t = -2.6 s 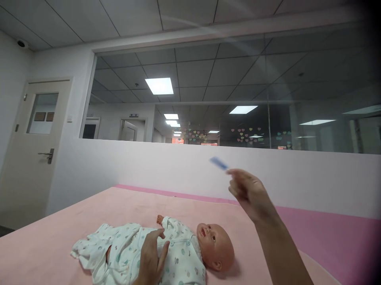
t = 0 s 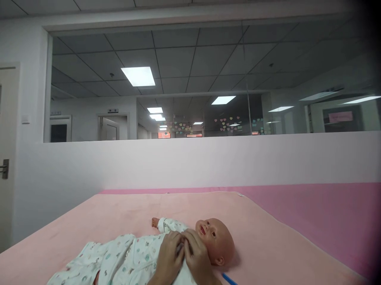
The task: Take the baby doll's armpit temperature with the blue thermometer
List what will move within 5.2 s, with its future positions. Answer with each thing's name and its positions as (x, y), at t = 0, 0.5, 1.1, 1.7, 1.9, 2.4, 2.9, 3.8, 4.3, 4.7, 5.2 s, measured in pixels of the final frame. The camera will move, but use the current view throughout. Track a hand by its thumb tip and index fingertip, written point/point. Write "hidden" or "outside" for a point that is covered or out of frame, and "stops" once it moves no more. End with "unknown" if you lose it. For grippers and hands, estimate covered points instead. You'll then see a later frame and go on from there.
white patterned onesie: (137, 262) (138, 265) (138, 265) (140, 268) (140, 270) (142, 272) (142, 273) stops
left hand: (184, 244)/(187, 244) (183, 241)/(185, 248) (182, 238)/(187, 237) (181, 244)/(187, 239) (180, 238)/(185, 235) (171, 251)/(172, 249) (168, 249)/(170, 246) (167, 254)/(172, 248) (152, 256)/(153, 258) (150, 251)/(151, 257) (155, 261)/(156, 259)
right hand: (189, 237)/(181, 234) (192, 246)/(183, 238) (188, 246)/(180, 235) (187, 243)/(178, 237) (188, 243)/(179, 235) (188, 243)/(180, 239) (188, 244)/(179, 242) (190, 249)/(182, 248) (190, 247)/(183, 250) (190, 250)/(184, 254) (190, 250)/(185, 255)

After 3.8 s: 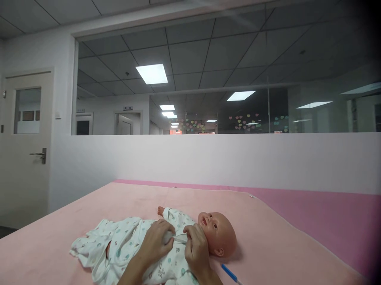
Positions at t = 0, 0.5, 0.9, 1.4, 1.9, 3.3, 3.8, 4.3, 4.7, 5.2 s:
baby doll: (164, 246) (164, 246) (164, 246) (164, 246) (164, 246) (164, 246) (164, 246) (164, 246) (164, 238) (166, 249)
white patterned onesie: (146, 251) (148, 251) (148, 251) (148, 252) (148, 254) (150, 237) (145, 244) (148, 233) (146, 229) (145, 246)
left hand: (170, 239)/(174, 234) (155, 237)/(157, 240) (154, 233)/(155, 239) (158, 242)/(159, 241) (155, 237)/(159, 236) (169, 247)/(182, 231) (178, 243)/(184, 230) (178, 210)/(183, 214) (173, 205)/(178, 207) (173, 218)/(176, 213)

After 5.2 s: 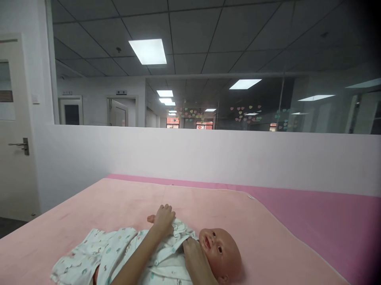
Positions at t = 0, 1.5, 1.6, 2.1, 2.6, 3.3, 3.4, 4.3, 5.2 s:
baby doll: (161, 256) (159, 272) stops
white patterned onesie: (138, 258) (141, 275) (141, 275) (141, 275) (141, 275) (141, 275) (141, 275) (141, 268) (139, 277)
left hand: (169, 224)/(173, 217) (173, 243)/(172, 225) (173, 242)/(172, 225) (172, 241)/(172, 226) (172, 242)/(172, 225) (173, 242)/(173, 225) (173, 241)/(173, 225) (170, 239)/(172, 240) (169, 259)/(174, 255)
right hand: (184, 244)/(180, 242) (221, 235)/(214, 232) (221, 235)/(214, 231) (221, 235)/(214, 228) (221, 235)/(214, 233) (222, 234)/(215, 231) (222, 235)/(215, 233) (197, 266)/(186, 258) (206, 256)/(200, 254)

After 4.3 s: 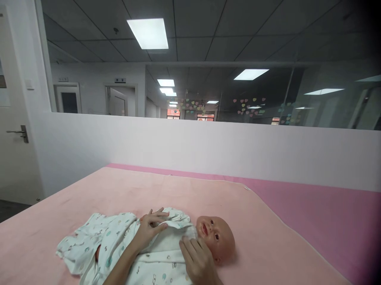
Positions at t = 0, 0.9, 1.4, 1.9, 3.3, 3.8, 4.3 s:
blue-capped thermometer: hidden (182, 243) hidden hidden hidden outside outside
white patterned onesie: (141, 249) (139, 257) (139, 257) (140, 253) (177, 275) (172, 258) (140, 259)
left hand: (170, 225)/(171, 226) (167, 242)/(173, 239) (182, 233)/(186, 224) (193, 265)/(196, 238) unknown
right hand: (194, 249)/(184, 242) (203, 241)/(198, 239) unknown

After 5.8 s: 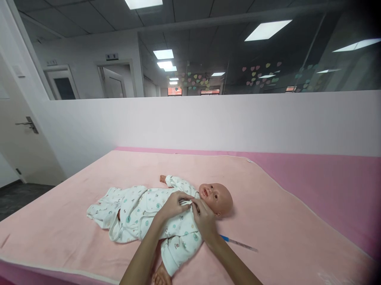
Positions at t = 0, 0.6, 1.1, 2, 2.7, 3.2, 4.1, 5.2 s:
left hand: (190, 205)/(195, 198) (188, 197)/(194, 197) (188, 197)/(195, 197) (189, 201)/(192, 196) (190, 201)/(192, 195) (191, 200)/(194, 194) (179, 195)/(184, 193) (174, 206)/(179, 204)
right hand: (194, 204)/(190, 201) (195, 203)/(190, 199) (195, 202)/(191, 202) (195, 203)/(188, 199) (195, 203)/(190, 201) (196, 203)/(192, 203) (196, 204)/(190, 199) (183, 203)/(182, 207)

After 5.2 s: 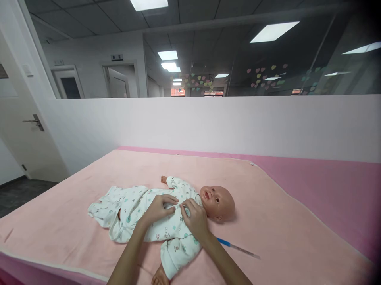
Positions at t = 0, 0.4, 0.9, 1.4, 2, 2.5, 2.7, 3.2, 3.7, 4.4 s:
left hand: (175, 208)/(180, 206) (175, 207)/(182, 206) (175, 206)/(179, 207) (178, 208)/(182, 204) (179, 206)/(182, 204) (178, 209)/(181, 204) (170, 214)/(173, 203) (160, 212)/(167, 205) (160, 211)/(167, 207) (160, 211)/(165, 209)
right hand: (184, 205)/(183, 209) (184, 205)/(184, 209) (184, 204)/(184, 209) (184, 204)/(184, 208) (185, 204)/(184, 208) (184, 204)/(183, 207) (185, 204)/(183, 206) (169, 206)/(169, 206) (173, 206)/(172, 208) (172, 207)/(171, 209)

